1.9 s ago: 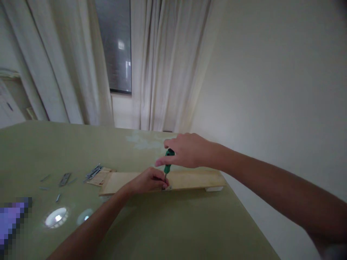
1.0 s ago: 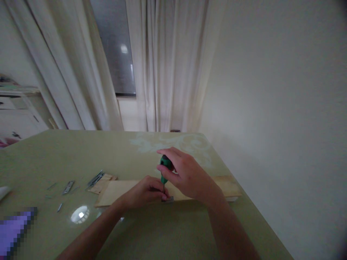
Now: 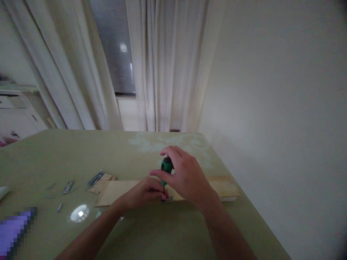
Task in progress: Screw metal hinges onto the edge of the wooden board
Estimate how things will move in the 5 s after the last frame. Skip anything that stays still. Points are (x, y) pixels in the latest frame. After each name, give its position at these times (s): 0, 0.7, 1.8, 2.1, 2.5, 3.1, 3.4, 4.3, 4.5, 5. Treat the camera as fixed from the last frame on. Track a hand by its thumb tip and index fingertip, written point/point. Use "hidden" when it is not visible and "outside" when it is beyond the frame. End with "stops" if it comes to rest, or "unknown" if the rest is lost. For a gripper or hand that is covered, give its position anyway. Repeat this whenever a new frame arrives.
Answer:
left hand: (168, 198)/(167, 201) (167, 200)/(168, 200) (167, 197)/(167, 199) (166, 199)/(166, 200) (168, 197)/(167, 198) (169, 191)/(167, 195) (168, 189)/(169, 192) (168, 193)/(162, 194) (166, 190)/(161, 194) (167, 191)/(166, 189)
right hand: (152, 172)/(159, 158) (163, 168)/(155, 154) (160, 171)/(149, 154) (155, 170)/(156, 159) (159, 168)/(155, 156) (155, 171)/(157, 153) (157, 170)/(156, 151) (155, 175)/(154, 152) stops

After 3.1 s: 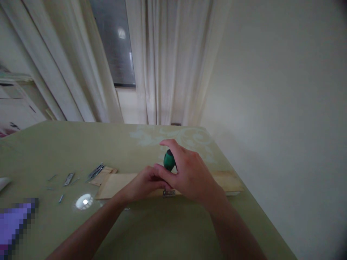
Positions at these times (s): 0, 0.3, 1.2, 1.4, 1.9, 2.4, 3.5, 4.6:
green-handled screwdriver: (169, 165) (170, 164) (168, 167) (168, 168) (167, 168) (178, 160) (178, 169) (178, 171)
right hand: (157, 165)/(159, 146) (160, 164)/(159, 145) (158, 169)/(156, 145) (156, 169)/(156, 146) (156, 170)/(155, 147) (167, 159)/(166, 139) (170, 165)/(168, 154) (170, 168)/(172, 165)

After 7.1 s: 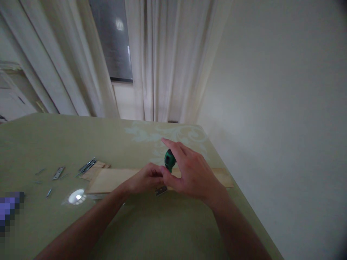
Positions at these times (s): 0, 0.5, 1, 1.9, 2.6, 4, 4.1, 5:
right hand: (165, 167)/(162, 142) (162, 167)/(161, 142) (161, 166)/(160, 142) (166, 169)/(156, 147) (159, 172)/(160, 153) (163, 169)/(158, 150) (164, 164)/(164, 150) (161, 167)/(165, 150)

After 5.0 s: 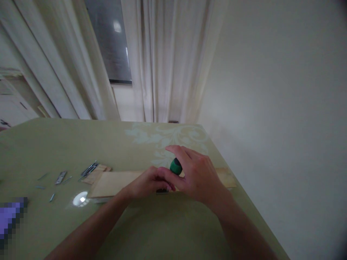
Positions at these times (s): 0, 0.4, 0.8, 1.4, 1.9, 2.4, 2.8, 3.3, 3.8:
green-handled screwdriver: (175, 169) (173, 169) (171, 165) (172, 164) (172, 166) (172, 165) (173, 165) (172, 164) (169, 166)
left hand: (172, 188)/(172, 190) (171, 182)/(167, 188) (170, 184)/(170, 184) (171, 181)/(173, 186) (170, 181)/(167, 186) (170, 180)/(169, 185) (169, 184)/(171, 187) (170, 187)/(173, 184) (167, 187)/(171, 186)

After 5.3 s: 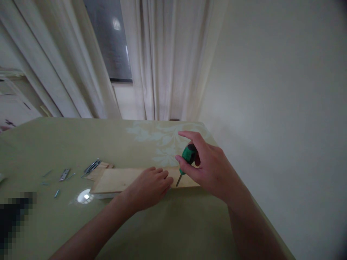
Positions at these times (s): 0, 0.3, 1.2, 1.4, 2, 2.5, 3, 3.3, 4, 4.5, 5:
green-handled screwdriver: (186, 160) (186, 161) (185, 161) (185, 161) (181, 163) (180, 169) (179, 168) (179, 168) (177, 171) (178, 173) (178, 174)
left hand: (168, 185)/(166, 187) (170, 184)/(165, 187) (173, 182)/(163, 187) (172, 183)/(165, 187) (171, 182)/(162, 189) (167, 187)/(164, 188) (162, 189)/(162, 187) (162, 189)/(165, 188) (166, 183)/(164, 189) (167, 182)/(163, 187) (146, 160)/(144, 164)
right hand: (180, 158)/(178, 136) (179, 158)/(177, 137) (178, 159)/(175, 138) (178, 159)/(175, 139) (175, 163)/(175, 156) (174, 171)/(174, 167) (173, 169)/(173, 165) (173, 170)/(174, 167) (173, 172)/(174, 173) stops

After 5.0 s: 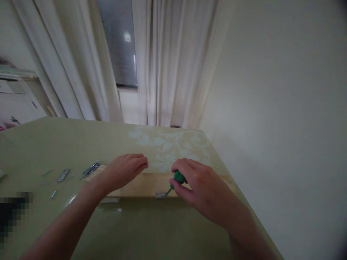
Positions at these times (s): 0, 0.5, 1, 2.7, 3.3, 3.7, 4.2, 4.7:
green-handled screwdriver: (177, 180) (172, 181) (170, 187) (199, 200) (95, 179) (64, 170) (68, 173) (58, 180)
left hand: (146, 164)/(143, 169) (81, 159)/(81, 161) (88, 160)/(85, 161) (88, 160)/(89, 159) (103, 164)/(112, 169) (69, 171)/(67, 176) (75, 170)/(72, 172) (116, 200)/(136, 164)
right hand: (173, 179)/(175, 181) (175, 179)/(174, 179) (174, 184)/(171, 183) (182, 188)/(197, 184) (146, 224)/(143, 201) (207, 186)/(204, 161) (221, 203)/(211, 176) (221, 203)/(210, 178)

